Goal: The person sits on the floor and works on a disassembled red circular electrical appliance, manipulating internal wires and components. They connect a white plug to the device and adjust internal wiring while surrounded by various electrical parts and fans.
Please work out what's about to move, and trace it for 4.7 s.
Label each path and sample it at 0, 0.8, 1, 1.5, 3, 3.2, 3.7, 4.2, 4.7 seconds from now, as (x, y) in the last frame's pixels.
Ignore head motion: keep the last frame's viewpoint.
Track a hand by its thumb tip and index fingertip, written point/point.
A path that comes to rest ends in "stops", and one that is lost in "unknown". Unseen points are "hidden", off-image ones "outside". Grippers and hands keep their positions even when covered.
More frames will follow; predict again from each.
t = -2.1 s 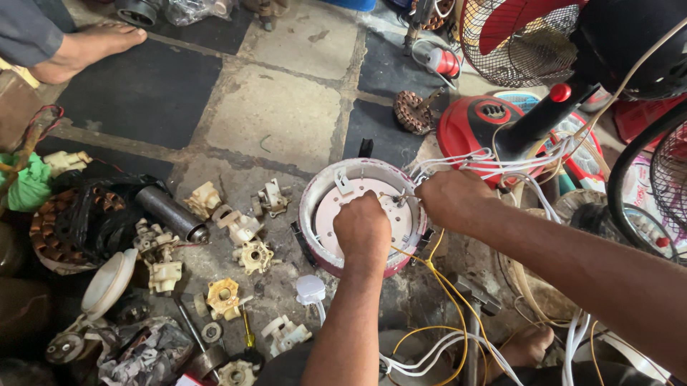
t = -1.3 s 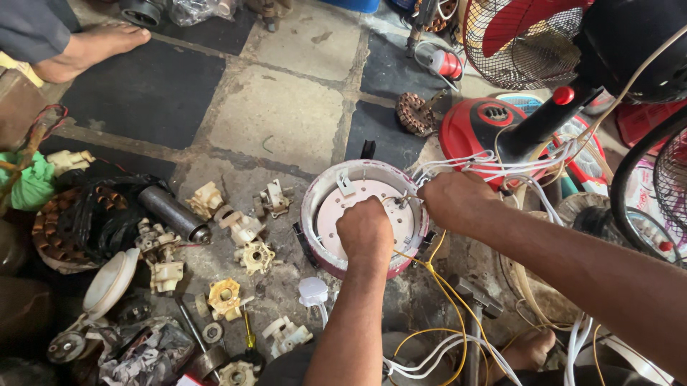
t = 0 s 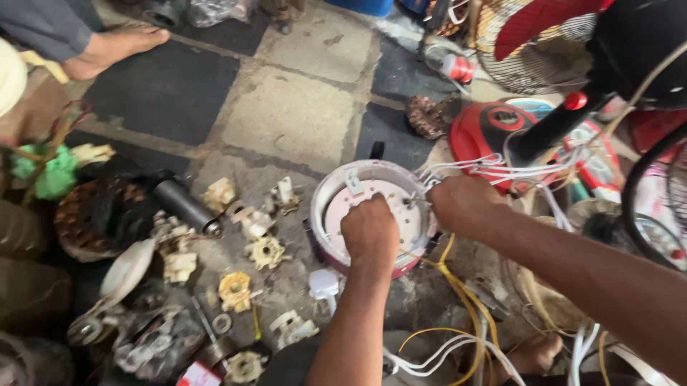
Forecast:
yellow wire leads: (441, 267) (430, 320) (427, 322) (486, 276) (488, 272) (480, 276) (480, 286) stops
white plug with cord: (323, 284) (323, 284) (323, 284) hidden (291, 181) (291, 189) (289, 169) (295, 156) (298, 158)
left hand: (380, 207)/(379, 207) (345, 256)/(343, 254) (384, 230)/(383, 231) (318, 299)/(313, 296) (300, 206)/(271, 198) (281, 225)/(261, 209) (263, 201)/(267, 207) (263, 188)/(270, 195) (266, 207)/(273, 194)
right hand: (447, 209)/(442, 204) (407, 218)/(398, 231) (416, 229)/(398, 230) (481, 211)/(480, 224) (480, 211)/(479, 221) (473, 214)/(467, 224) (470, 222)/(464, 232) stops

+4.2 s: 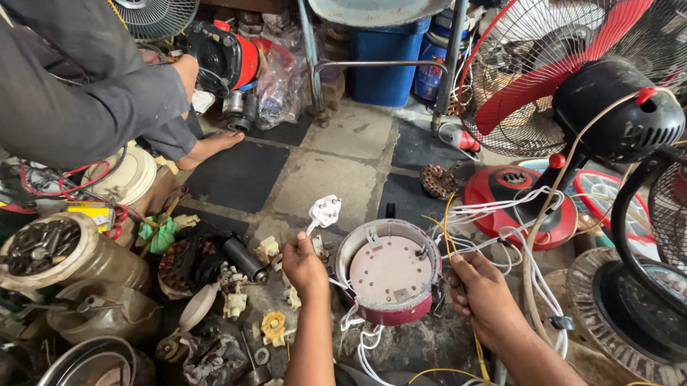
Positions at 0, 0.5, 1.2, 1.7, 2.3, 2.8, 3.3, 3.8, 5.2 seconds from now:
yellow wire leads: (470, 311) (468, 311) (475, 315) (476, 323) (441, 327) (403, 284) (397, 275) (401, 275) (403, 277)
white plug with cord: (325, 210) (326, 211) (337, 225) (351, 264) (320, 240) stops
left hand: (300, 234)/(306, 240) (302, 248)/(308, 238) (314, 252)/(315, 245) (332, 292)/(332, 298) (383, 295)/(380, 290) (318, 269)/(315, 267) (318, 263)/(311, 261) (324, 260)/(316, 258) (326, 269)/(316, 263)
right hand: (457, 256)/(455, 268) (457, 255)/(454, 267) (461, 262)/(458, 270) (459, 261)/(457, 270) (425, 267)/(422, 274) (439, 240)/(447, 243) (425, 240)/(428, 235) (421, 241)/(421, 235) (423, 244)/(423, 239)

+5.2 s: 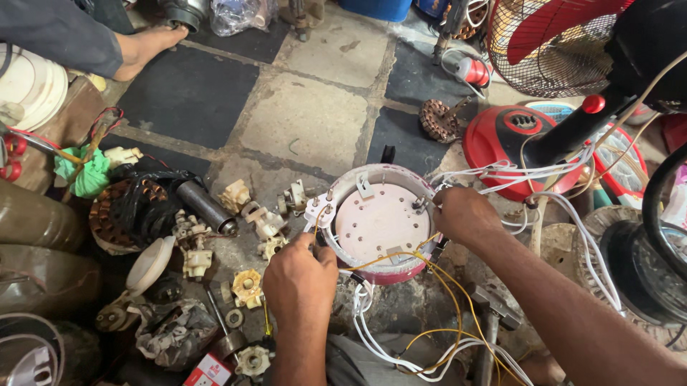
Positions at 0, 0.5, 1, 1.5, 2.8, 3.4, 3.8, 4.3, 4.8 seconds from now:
yellow wire leads: (416, 255) (417, 255) (417, 257) (435, 268) (421, 296) (421, 272) (424, 271) (421, 269) (419, 267)
left hand: (323, 249)/(309, 238) (323, 249)/(310, 237) (323, 252)/(313, 243) (326, 252)/(315, 249) (325, 282)/(313, 279) (327, 259)/(315, 251) stops
right hand: (438, 213)/(436, 205) (437, 212)/(436, 202) (434, 210)/(434, 199) (436, 216)/(437, 205) (434, 234)/(436, 226) (436, 218)/(434, 209) stops

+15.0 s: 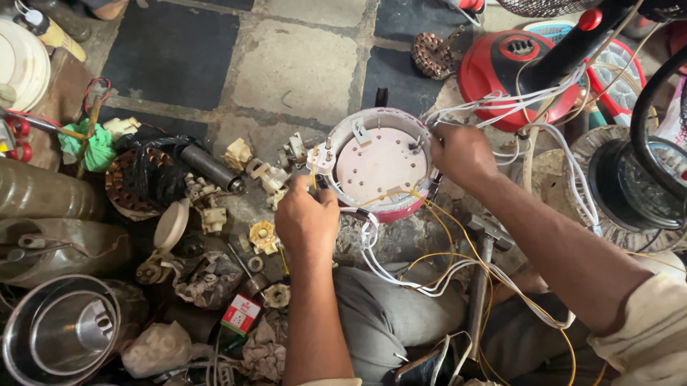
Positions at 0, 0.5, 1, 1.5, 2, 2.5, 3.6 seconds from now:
yellow wire leads: (415, 194) (459, 223) (446, 228) (417, 187) (410, 185) (446, 284) (502, 378)
left hand: (321, 188)/(310, 181) (335, 200)/(330, 194) (340, 208)/(331, 195) (312, 187)/(303, 176) (307, 187)/(309, 177) (321, 205)/(323, 205) (383, 231)/(387, 240)
right hand: (432, 139)/(432, 130) (504, 143)/(496, 145) (508, 171)/(509, 161) (432, 140)/(432, 132) (425, 135)/(426, 127) (448, 170)/(446, 174) outside

